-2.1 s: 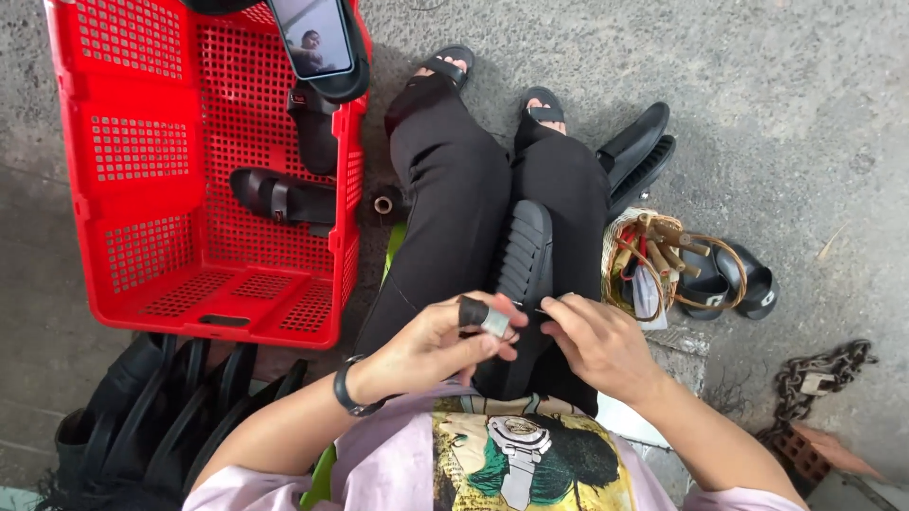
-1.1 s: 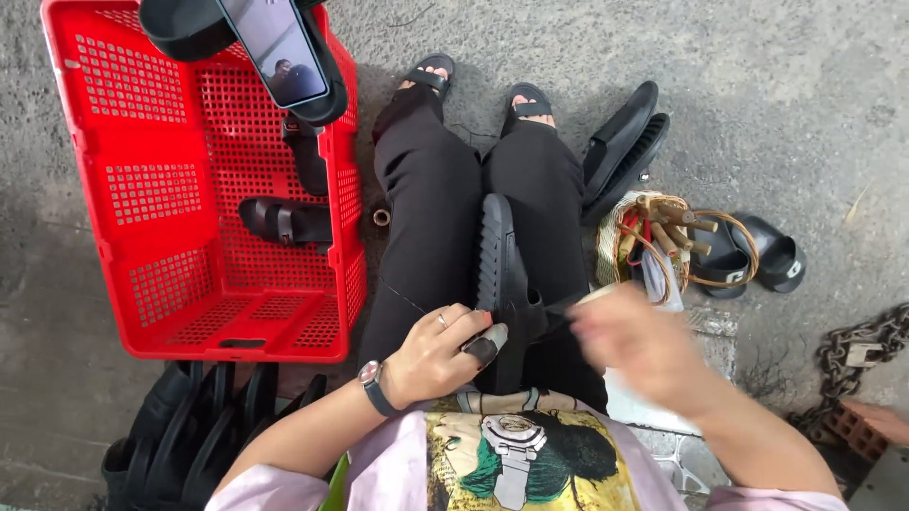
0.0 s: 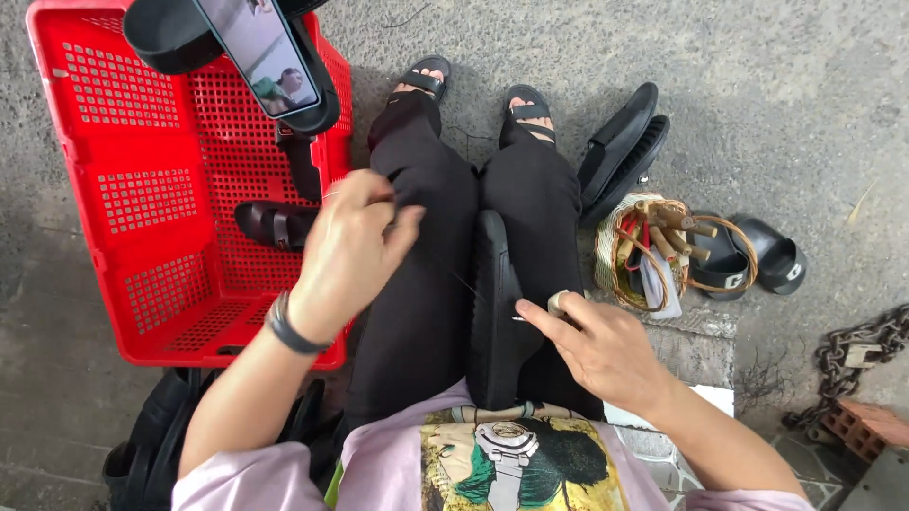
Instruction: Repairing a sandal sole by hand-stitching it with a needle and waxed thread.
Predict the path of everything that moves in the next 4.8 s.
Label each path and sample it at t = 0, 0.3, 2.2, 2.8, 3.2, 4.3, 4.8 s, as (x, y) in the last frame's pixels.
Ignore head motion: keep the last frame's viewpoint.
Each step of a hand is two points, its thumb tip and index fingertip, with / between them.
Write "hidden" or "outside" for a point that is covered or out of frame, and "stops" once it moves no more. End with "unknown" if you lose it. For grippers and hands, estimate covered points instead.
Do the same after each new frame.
black slide sandal: (497, 309) (493, 322) (504, 239) (479, 321) (501, 326) (490, 305) (485, 316)
stitching awl: (548, 309) (542, 312) hidden hidden hidden (541, 293) (538, 289)
black waxed thread: (454, 277) hidden hidden hidden hidden (447, 254) hidden
left hand: (414, 213)/(400, 230) (484, 334)/(479, 283) (503, 290)/(508, 279) (525, 393)/(546, 349) (507, 361)/(469, 307) (390, 164)/(378, 187) (484, 318)/(453, 286)

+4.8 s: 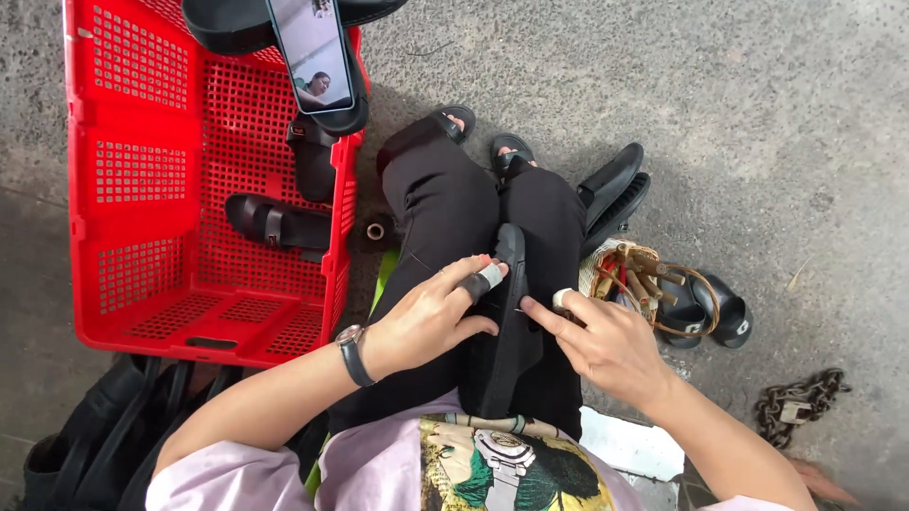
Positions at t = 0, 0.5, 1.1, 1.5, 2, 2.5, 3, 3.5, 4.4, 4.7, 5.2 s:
stitching awl: (554, 304) (531, 311) (554, 312) (562, 328) (606, 291) (579, 334) (559, 296) (529, 302) (573, 333) (595, 370) (585, 344)
black waxed thread: hidden hidden hidden (423, 302) (560, 275) hidden hidden hidden hidden (428, 295) hidden
left hand: (505, 325)/(479, 292) (513, 330)/(503, 271) (492, 323)/(489, 297) (517, 337)/(506, 345) (506, 341)/(467, 305) (526, 173)/(532, 230) (488, 257)/(484, 229) (514, 312)/(501, 259) (520, 315)/(527, 316) (519, 342)/(502, 346) (518, 299)/(502, 309)
right hand: (559, 326)/(526, 304) (533, 320)/(520, 301) (550, 327)/(528, 306) (575, 346)/(553, 326) (592, 324)/(595, 283) (549, 321)/(532, 314) (568, 314)/(530, 291) (534, 310)/(522, 295) (595, 351)/(562, 331) (616, 358)/(595, 346) (557, 336)/(546, 333)

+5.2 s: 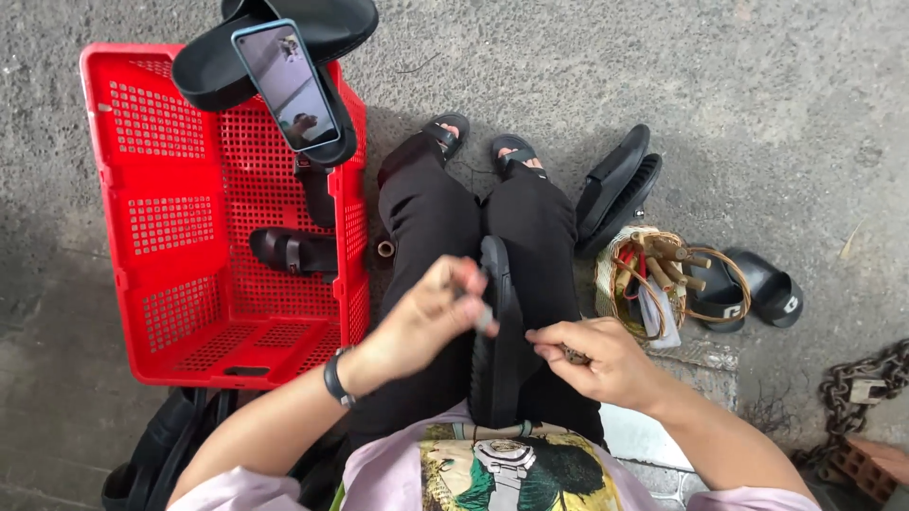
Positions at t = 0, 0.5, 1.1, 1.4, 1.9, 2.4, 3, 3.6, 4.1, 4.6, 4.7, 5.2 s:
black slide sandal: (498, 332) (500, 323) (496, 335) (492, 330) (494, 322) (501, 311) (499, 306) (495, 317) (497, 300) (488, 307) stops
stitching awl: (571, 352) (547, 315) (549, 305) (523, 305) (536, 293) (562, 317) (554, 299) (547, 318) (561, 298) (541, 269) stops
black waxed thread: hidden hidden hidden hidden hidden (411, 293) (406, 295) (446, 242) (484, 194) hidden hidden hidden
left hand: (491, 315)/(482, 325) (444, 146)/(454, 186) (499, 330)/(482, 276) (497, 326)/(467, 286) (493, 318)/(487, 288) (506, 321)/(488, 338) (502, 321)/(486, 334) (489, 322)/(459, 313) (470, 126)/(497, 163) (448, 282)/(434, 240) (483, 304)/(465, 251) (500, 302)/(477, 266)
right hand: (542, 347)/(530, 344) (530, 320)/(519, 292) (555, 326)/(515, 302) (522, 314)/(515, 296) (522, 314)/(518, 286) (574, 338)/(548, 320) (560, 320)/(540, 296) (531, 336)/(524, 297) (531, 302)/(517, 293) (552, 286)/(507, 269) (549, 287)/(506, 269) (554, 296)/(514, 276)

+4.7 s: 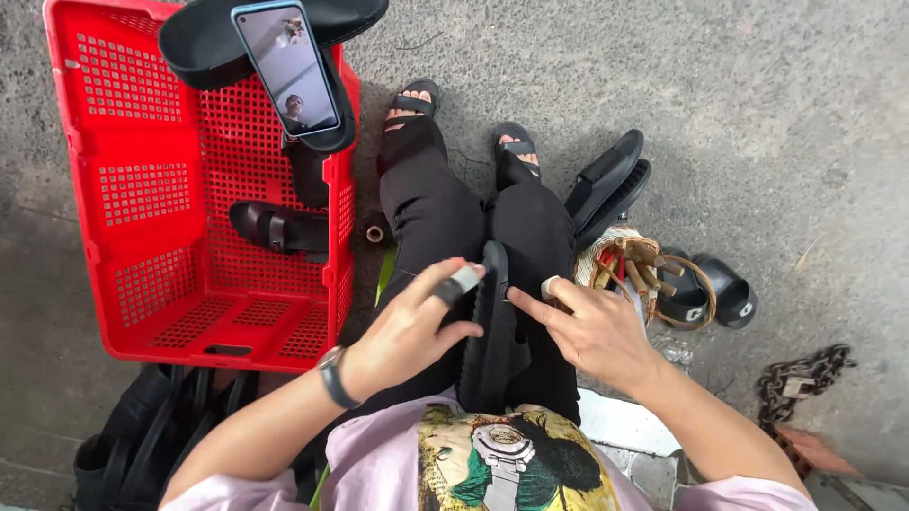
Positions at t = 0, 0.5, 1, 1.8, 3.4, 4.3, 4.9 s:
stitching awl: (541, 294) (544, 295) (527, 302) (555, 314) (543, 278) (527, 292) (626, 277)
black waxed thread: hidden hidden hidden (409, 302) (476, 279) (520, 286) (546, 290)
left hand: (486, 322)/(473, 272) (501, 320)/(481, 283) (483, 340)/(483, 319) (503, 319)/(496, 336) (416, 249)/(424, 233) (488, 318)/(471, 307) (511, 306)/(504, 278)
right hand: (549, 310)/(510, 291) (551, 316)/(515, 294) (519, 317)/(517, 296) (565, 337)/(541, 320) (554, 300)/(514, 282) (528, 305)/(524, 285) (607, 318)/(565, 285)

